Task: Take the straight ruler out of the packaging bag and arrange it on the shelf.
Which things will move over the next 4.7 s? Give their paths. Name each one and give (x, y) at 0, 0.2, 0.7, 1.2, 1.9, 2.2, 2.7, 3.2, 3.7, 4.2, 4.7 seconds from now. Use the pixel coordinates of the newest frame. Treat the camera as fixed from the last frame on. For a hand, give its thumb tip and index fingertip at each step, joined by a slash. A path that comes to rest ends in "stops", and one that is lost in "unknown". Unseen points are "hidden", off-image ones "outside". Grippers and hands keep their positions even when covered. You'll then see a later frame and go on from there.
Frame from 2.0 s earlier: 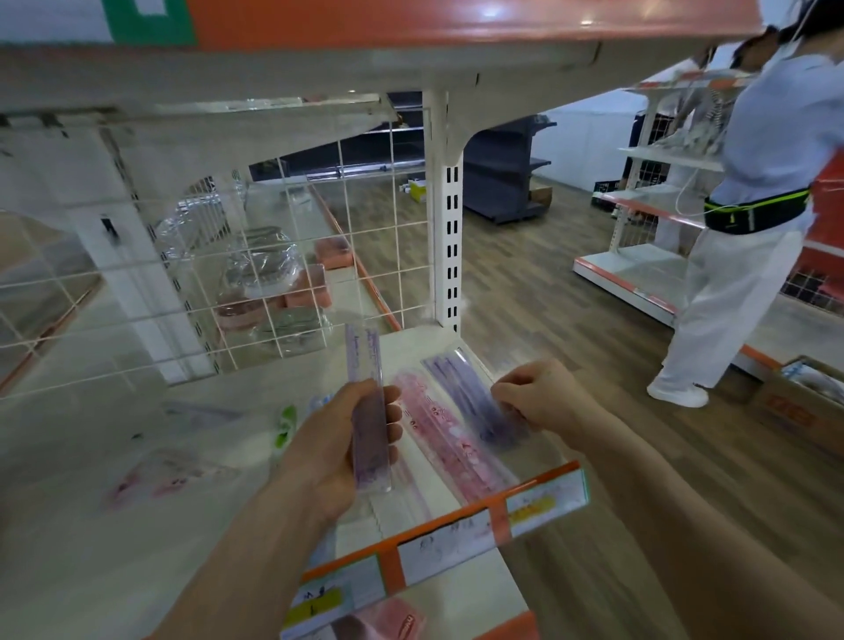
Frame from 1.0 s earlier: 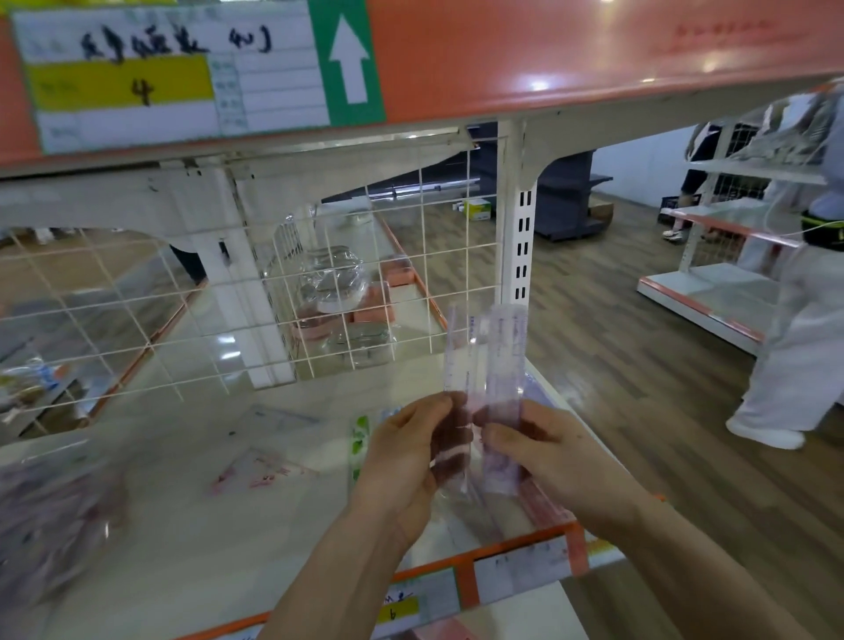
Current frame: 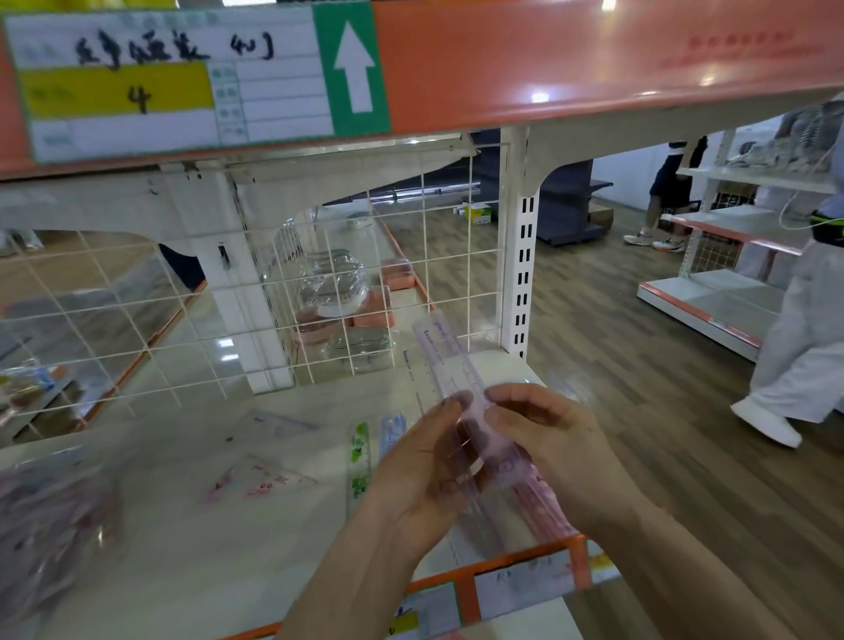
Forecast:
purple straight ruler: (468, 399) (487, 393) (535, 397) (552, 431) hidden hidden hidden hidden hidden hidden hidden
translucent purple straight ruler: (442, 429) (442, 417) (458, 392) (519, 365) (561, 388) (586, 413) (573, 407) (553, 429) hidden hidden hidden
blue straight rulers: (392, 435) (392, 435) (392, 435) (392, 435) (392, 435) (392, 435) (392, 435) (392, 435) (397, 506) (409, 503) (390, 504)
green-patterned straight ruler: (359, 468) (359, 468) (359, 468) (359, 468) (359, 468) (359, 468) (359, 468) (359, 468) (362, 514) (382, 505) (372, 504)
left hand: (476, 400)/(481, 396) (470, 399)/(472, 395) (483, 394)/(492, 397) (509, 389)/(521, 403) (556, 393)/(580, 403) (523, 418)/(524, 424) (540, 441)/(534, 439) (529, 435)/(522, 438) (415, 434)/(416, 413) (429, 473)/(397, 434) (405, 465)/(386, 447)
right hand: (490, 415)/(484, 397) (496, 407)/(493, 398) (547, 389)/(540, 392) (566, 416)/(558, 406) (552, 371)/(549, 382) (565, 401)/(570, 410) (574, 384)/(571, 400) (526, 394)/(551, 402) (502, 389)/(510, 377) (460, 433)/(455, 421) (409, 456)/(415, 438)

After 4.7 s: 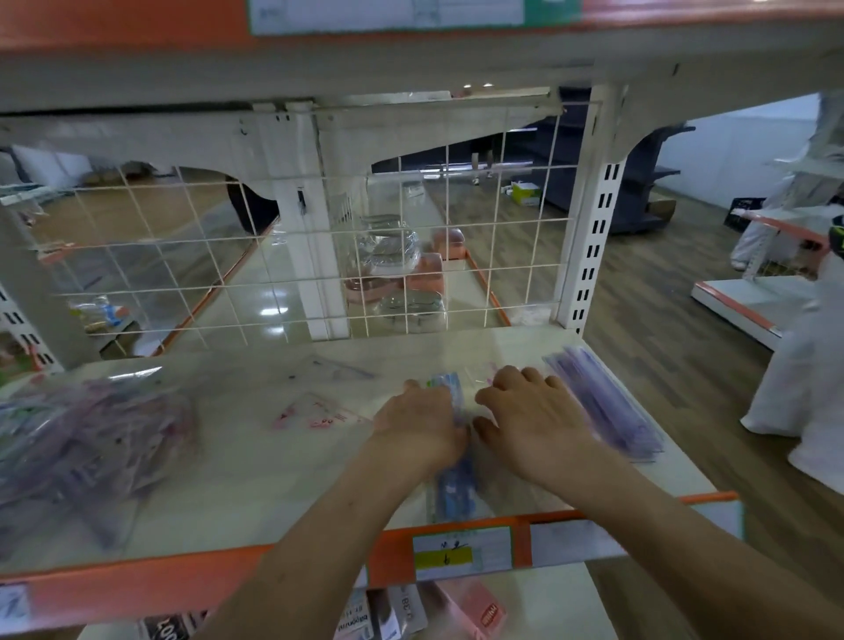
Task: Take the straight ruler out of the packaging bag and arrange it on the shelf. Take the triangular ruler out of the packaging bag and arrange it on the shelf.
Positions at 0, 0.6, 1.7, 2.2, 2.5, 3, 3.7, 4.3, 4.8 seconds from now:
blue straight rulers: (452, 449) (449, 434) (440, 413) stops
green-patterned straight ruler: (430, 449) (428, 438) hidden (408, 445) stops
pink-printed triangular ruler: hidden hidden hidden hidden hidden (95, 443) (220, 387) (263, 368) (296, 410)
left hand: (462, 418)/(443, 401) (425, 479)/(448, 446) (302, 451)/(315, 406) (20, 470)/(44, 431) (74, 471)/(80, 403) (101, 473)/(110, 426) (227, 405)/(235, 382) (236, 354)/(250, 370) (285, 415)/(267, 428)
right hand: (468, 409)/(472, 395) (464, 418)/(477, 413) (329, 406)/(323, 391) (174, 431)/(192, 419) (137, 451)/(175, 431) (142, 457)/(151, 459) (274, 377)/(257, 376) (321, 360)/(309, 356) (350, 397)/(351, 391)

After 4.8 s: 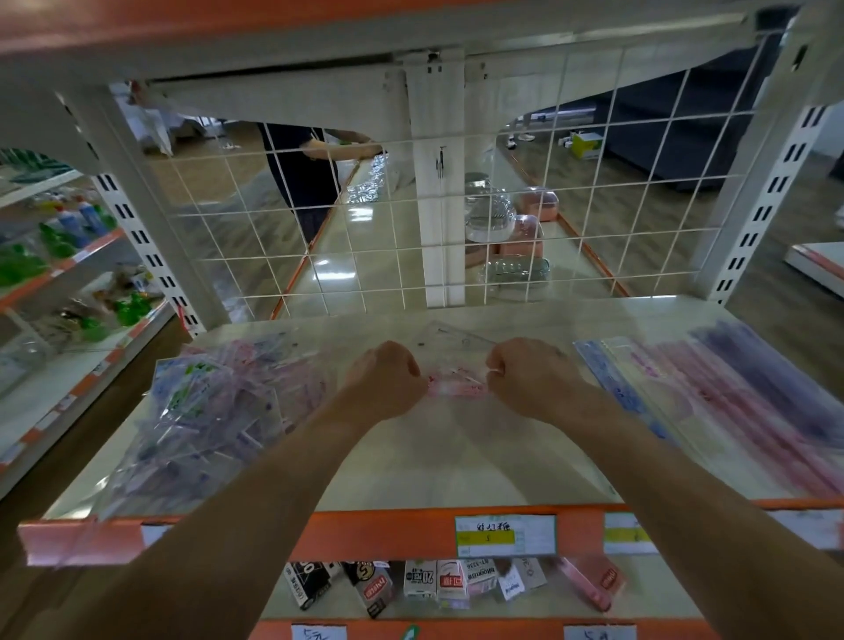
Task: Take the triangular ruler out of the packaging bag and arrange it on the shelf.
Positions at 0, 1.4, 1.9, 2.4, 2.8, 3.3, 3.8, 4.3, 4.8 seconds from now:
pink-printed triangular ruler: (455, 380) hidden (438, 385) (438, 385) (438, 385) (438, 385) (438, 385) hidden hidden
pink-printed triangular ruler: hidden (309, 355) (341, 333) (353, 352) (360, 346) (385, 309) (442, 323) (459, 379) (451, 383)
clear purple-printed triangular ruler: hidden hidden hidden hidden (307, 389) (333, 336) (387, 354) (401, 385) (410, 382)
left hand: (430, 382)/(418, 395) (251, 368)/(266, 344) (317, 381)/(310, 358) (308, 410)/(312, 369) (304, 384)/(301, 369) (307, 312)/(316, 303) (384, 333)/(401, 340) (420, 365)/(416, 380) (409, 355)/(420, 366)
right hand: (493, 367)/(487, 361) (329, 351)/(319, 350) (374, 311)/(360, 308) (412, 360)/(397, 354) (425, 356)/(409, 346) (438, 337)/(428, 337) (499, 332)/(489, 339) (490, 377)/(496, 373) (460, 391)/(467, 376)

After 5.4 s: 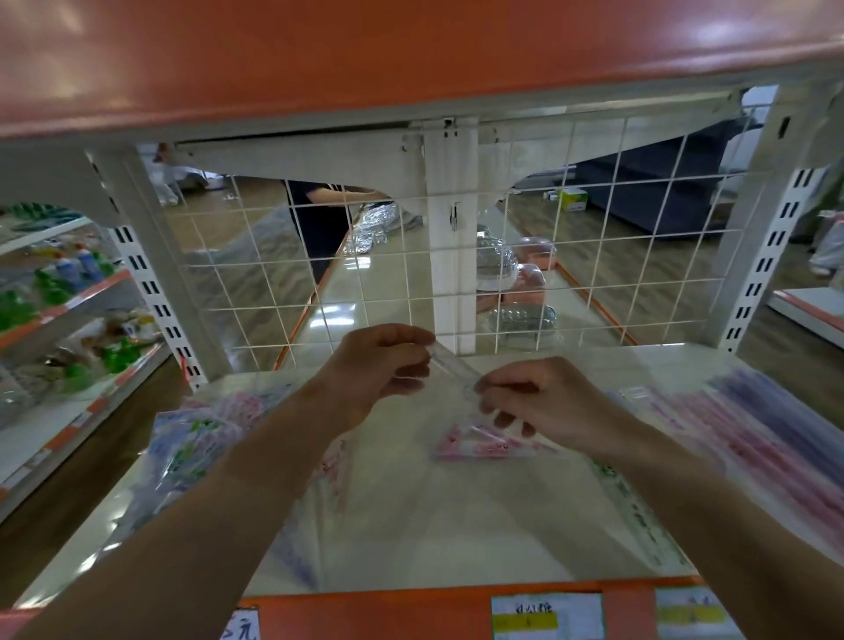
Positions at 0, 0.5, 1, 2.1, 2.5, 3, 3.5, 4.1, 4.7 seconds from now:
clear purple-printed triangular ruler: (448, 369) (460, 362) (459, 366) (482, 391) stops
pink-printed triangular ruler: hidden hidden hidden (326, 468) (369, 455) (434, 402) (459, 395) (481, 437) (483, 442)
clear purple-printed triangular ruler: hidden hidden hidden hidden hidden (370, 392) (412, 400) (419, 400) (491, 317)
left hand: (425, 348)/(433, 341) (428, 351)/(437, 330) (423, 353)/(426, 365) (296, 451)/(287, 416) (315, 437)/(313, 431) (362, 368)/(368, 369) (428, 376)/(431, 381) (397, 389)/(418, 388) (431, 343)/(441, 352)
right hand: (480, 390)/(470, 389) (512, 369)/(501, 358) (497, 374)/(494, 359) (308, 489)/(320, 423) (359, 428)/(356, 392) (439, 368)/(431, 371) (470, 373)/(462, 358) (487, 400)/(470, 394) (511, 306)/(505, 307)

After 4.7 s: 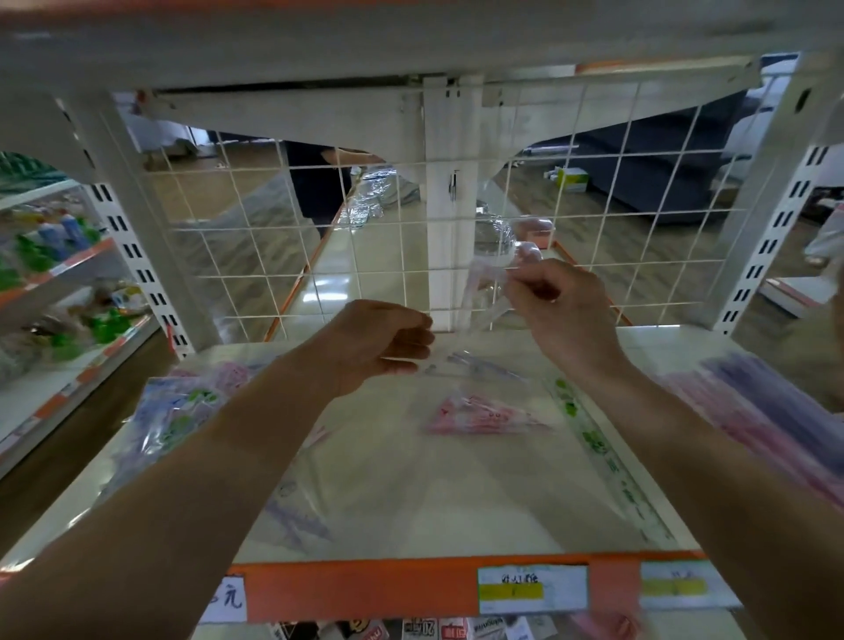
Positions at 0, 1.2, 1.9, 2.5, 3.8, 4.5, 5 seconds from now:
clear purple-printed triangular ruler: (488, 290) (479, 380) (457, 375) (457, 375) hidden hidden hidden
clear purple-printed triangular ruler: hidden hidden hidden (315, 460) (476, 386) (472, 359) hidden
clear purple-printed triangular ruler: hidden hidden hidden hidden (372, 404) (395, 366) (435, 346)
left hand: (425, 316)/(435, 325) (396, 356)/(403, 361) (244, 403)/(263, 394) (209, 488)/(227, 433) (361, 385)/(369, 383) (387, 354)/(399, 345) (402, 311)/(425, 332)
right hand: (509, 280)/(502, 280) (520, 403)/(519, 389) (273, 481)/(296, 457) (303, 449)/(305, 458) (509, 385)/(493, 373) (493, 341)/(489, 341) (473, 340)/(461, 343)

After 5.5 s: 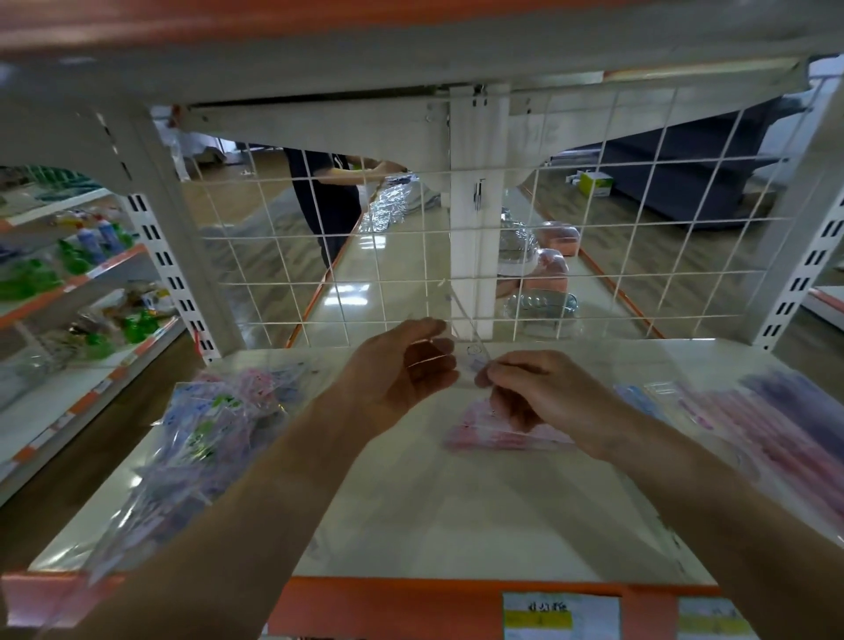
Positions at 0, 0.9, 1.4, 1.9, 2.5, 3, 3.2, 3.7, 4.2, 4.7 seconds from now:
clear purple-printed triangular ruler: (462, 340) (479, 373) (489, 380) (489, 380) (489, 380) (489, 380) (489, 380) (489, 380) hidden hidden
bunch of purple triangular rulers: hidden hidden (259, 483) (246, 482) (255, 494) (359, 454) (364, 445) (401, 489) (445, 434) (455, 450)
left hand: (440, 330)/(450, 331) (319, 350)/(330, 349) (256, 509)/(223, 425) (255, 503)/(220, 427) (213, 464)/(203, 445) (204, 447)/(198, 418) (278, 424)/(268, 362) (376, 497)/(392, 477) (412, 420)/(437, 408) (432, 450)/(454, 440)
right hand: (489, 368)/(475, 385) (507, 361)/(504, 362) (253, 421)/(309, 435) (243, 493)/(272, 485) (268, 484)/(286, 480) (373, 450)/(373, 442) (399, 440)/(382, 417) (421, 505)/(416, 467) (473, 441)/(475, 416) (486, 446)/(486, 435)

